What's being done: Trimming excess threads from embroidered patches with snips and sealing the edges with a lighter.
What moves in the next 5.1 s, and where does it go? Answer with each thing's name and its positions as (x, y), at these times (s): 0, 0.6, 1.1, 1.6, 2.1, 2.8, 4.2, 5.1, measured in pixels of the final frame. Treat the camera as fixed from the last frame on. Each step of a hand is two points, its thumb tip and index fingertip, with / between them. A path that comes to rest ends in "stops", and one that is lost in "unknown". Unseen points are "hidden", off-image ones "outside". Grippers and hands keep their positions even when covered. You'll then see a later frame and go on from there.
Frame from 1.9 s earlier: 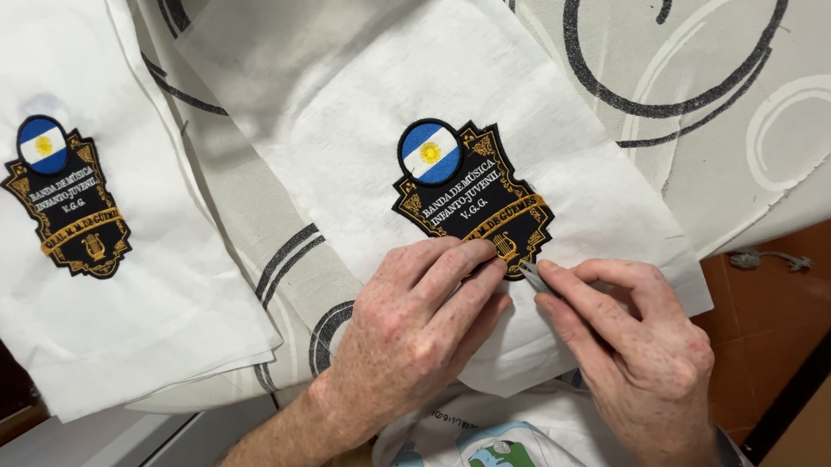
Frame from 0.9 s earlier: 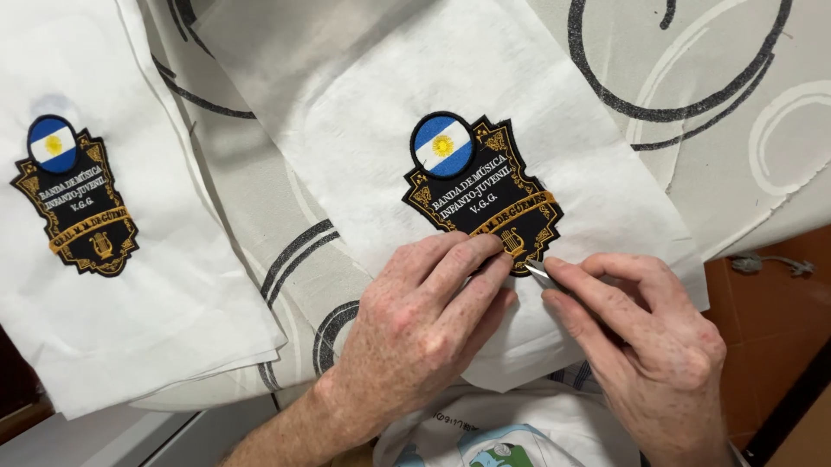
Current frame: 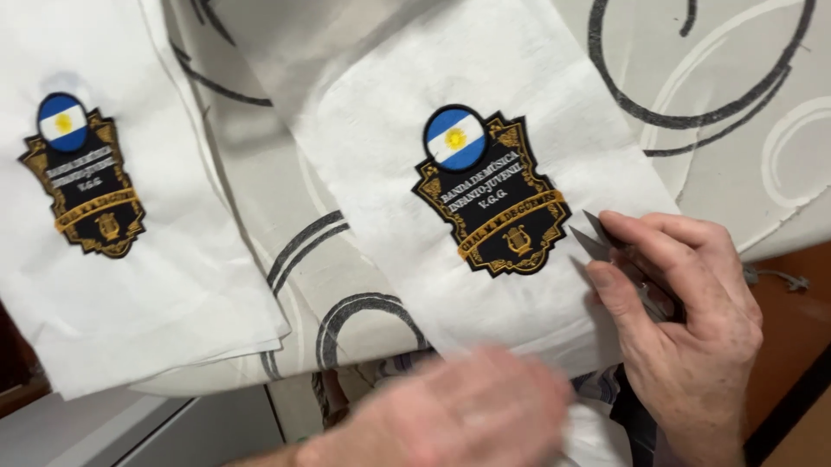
white backing sheet with embroidered patch: (448, 119) (458, 116) (473, 119) (479, 133) (491, 145) (495, 146) (501, 137) (508, 131)
metal thread snips: (628, 266) (573, 298) (586, 302) (605, 270) (582, 279) (578, 272) (502, 254) (525, 259)
left hand: (528, 461)/(563, 416) (489, 314)/(472, 257) (470, 313)/(470, 296) (467, 312)/(476, 290) (493, 321)/(510, 284) (490, 316)/(515, 281) (465, 312)/(462, 276) (458, 284)/(448, 255)
right hand: (595, 261)/(613, 222) (546, 300)/(558, 252) (555, 302)/(570, 256) (574, 265)/(591, 227) (552, 276)/(562, 244) (548, 266)/(551, 230) (483, 251)/(478, 214) (498, 258)/(497, 208)

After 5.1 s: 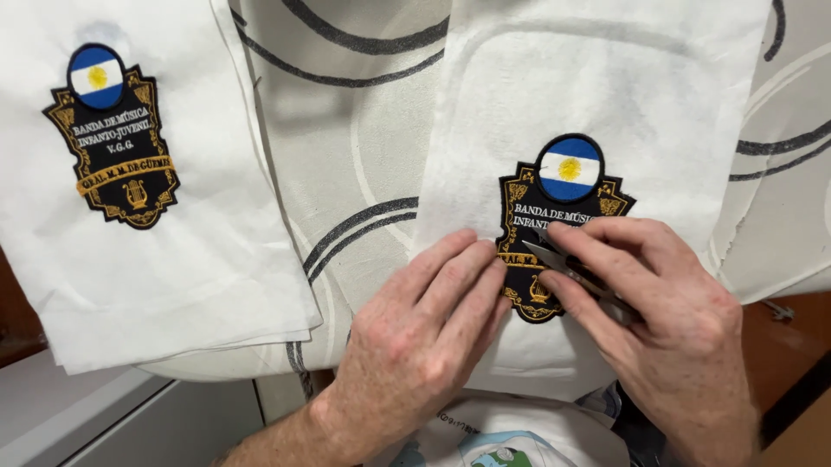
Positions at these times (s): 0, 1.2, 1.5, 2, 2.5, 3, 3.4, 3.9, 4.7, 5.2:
white backing sheet with embroidered patch: (574, 143) (568, 148) (577, 147) (581, 146) (586, 144) (585, 148) (595, 145) (610, 149) (611, 146) (557, 156)
metal thread snips: (582, 276) (570, 272) (653, 296) (655, 288) (661, 285) (680, 293) (705, 289) (723, 281) outside outside
left hand: (514, 296)/(506, 265) (512, 294)/(500, 264) (511, 306)/(529, 277) (578, 325)/(598, 289) (579, 324)/(596, 292) (576, 255)/(588, 267) (596, 253)/(593, 259) (611, 243)/(605, 261) (571, 253)/(550, 220) (497, 271)/(447, 192)
right hand: (551, 272)/(558, 221) (549, 278)/(547, 235) (620, 291)/(631, 242) (629, 295)/(625, 252) (631, 297)/(622, 249) (643, 307)/(633, 253) (669, 299)/(661, 260) (676, 283)/(673, 258) (778, 276)/(798, 216) outside

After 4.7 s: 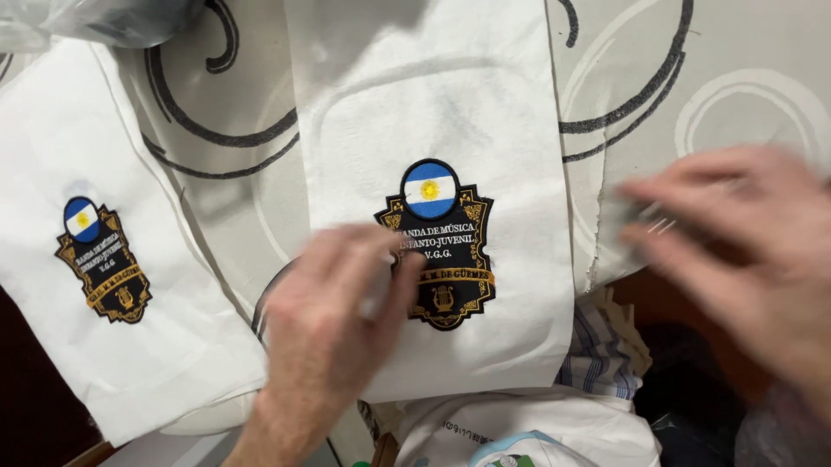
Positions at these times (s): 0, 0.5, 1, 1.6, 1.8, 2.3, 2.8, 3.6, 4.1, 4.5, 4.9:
white backing sheet with embroidered patch: (428, 163) (398, 182) (256, 274) (234, 284) (234, 282) (249, 288) (232, 308) (268, 291) (267, 291) (281, 286) (265, 291)
metal thread snips: (669, 223) (691, 144) stops
white lighter: hidden outside (715, 30) (340, 280) (372, 270) (334, 315) (328, 333) (383, 329) (346, 351) (336, 376) (350, 380)
left hand: (426, 263)/(395, 240) (368, 294)/(322, 236) (298, 410)/(326, 383) (318, 446)/(258, 439) (299, 442)/(243, 397) (327, 421)/(257, 444) (301, 448)/(256, 428) (305, 419)/(278, 376) (333, 407)/(271, 427) (351, 406)/(282, 422) (321, 426)/(283, 396)
right hand: (631, 235)/(626, 175) outside (658, 54)/(662, 10) (335, 305)/(345, 308) (348, 277)/(376, 293) (343, 339)/(323, 351) (339, 364)/(330, 375) (356, 356)/(394, 382) (355, 374)/(339, 391) (340, 395)/(331, 415) (349, 401)/(351, 418)

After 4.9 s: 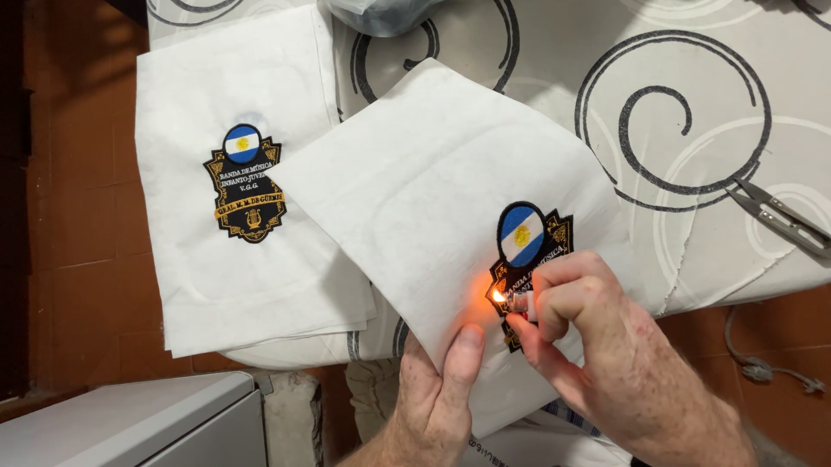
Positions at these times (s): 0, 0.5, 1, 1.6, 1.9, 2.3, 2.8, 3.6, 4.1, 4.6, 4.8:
white lighter: (543, 306) (604, 237) (601, 248) (588, 272) (552, 303) (565, 307) (583, 300) (561, 321) (580, 361) (676, 314) (668, 296)
left hand: (477, 352)/(469, 312) (460, 349)/(457, 335) (477, 358)/(460, 338) (473, 359)/(457, 338) (487, 359)/(468, 336) (483, 352)/(466, 335) (477, 358)/(465, 337) (506, 363)/(468, 336) (502, 378)/(466, 341) (488, 360)/(467, 338) (467, 364)/(467, 338)
right hand: (523, 328)/(551, 329) (581, 257)/(611, 253) (576, 263)/(605, 261) (566, 289)/(595, 292) (533, 327)/(563, 325) (547, 325)/(576, 328) (563, 328)/(588, 323) (543, 338)/(575, 344) (535, 369)/(564, 362) (613, 314)/(671, 309) (613, 294)/(667, 310)

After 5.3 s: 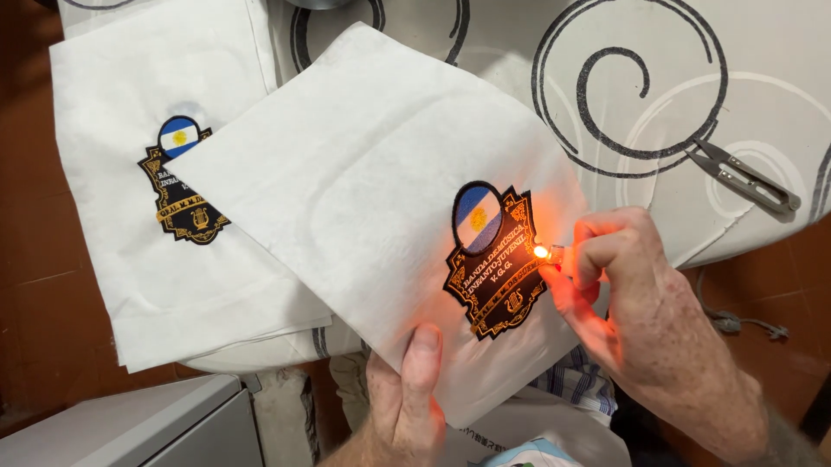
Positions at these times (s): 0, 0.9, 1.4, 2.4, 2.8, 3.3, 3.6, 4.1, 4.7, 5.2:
white backing sheet with embroidered patch: (410, 213) (402, 228) (406, 219) (404, 216) (401, 222) (402, 214) stops
white lighter: (582, 262) (611, 299) (605, 282) (591, 301) (623, 303) (611, 282) (611, 284) (577, 303) (558, 326) (553, 315)
left hand: (378, 370)/(424, 334) (437, 364)/(413, 337) (418, 355)/(416, 338) (428, 358)/(413, 338) (430, 351)/(405, 337) (436, 356)/(410, 339) (416, 358)/(414, 341) (433, 357)/(411, 340) (426, 361)/(409, 340) (405, 368)/(405, 346)
right hand: (562, 288)/(586, 283) (549, 312)/(594, 280) (564, 295)/(605, 301) (542, 312)/(580, 284) (566, 327)/(594, 273) (566, 287)/(619, 292) (568, 293)/(612, 298) (550, 320)/(587, 311) (533, 340)/(566, 341) (525, 336)/(559, 336)

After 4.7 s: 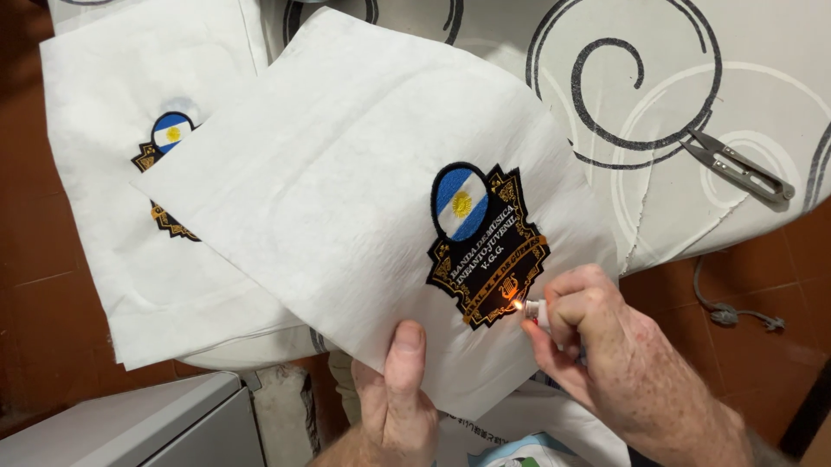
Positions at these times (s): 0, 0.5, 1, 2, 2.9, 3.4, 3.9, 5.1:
white backing sheet with embroidered patch: (395, 201) (395, 204) (396, 208) (417, 210) (424, 220) (411, 207) (364, 212) (537, 192)
metal thread snips: (738, 167) (738, 167) (738, 167) (738, 167) (738, 167) (738, 167) (738, 167) (614, 206)
white lighter: (556, 315) (549, 304) (520, 327) (568, 401) (629, 466) (800, 128) (788, 128) (776, 109)
left hand: (423, 351)/(407, 329) (403, 359)/(402, 336) (438, 352)/(401, 337) (409, 351)/(383, 318) (377, 327)/(364, 249) (360, 305)/(353, 284) (347, 281)/(350, 231) (490, 209)/(523, 191)
right hand: (531, 330)/(563, 329) (522, 326)/(556, 324) (497, 342)/(534, 346) (529, 395)/(539, 380) (580, 436)/(557, 390) (734, 127)/(747, 102) (749, 148)/(775, 116) (590, 224)/(585, 171)

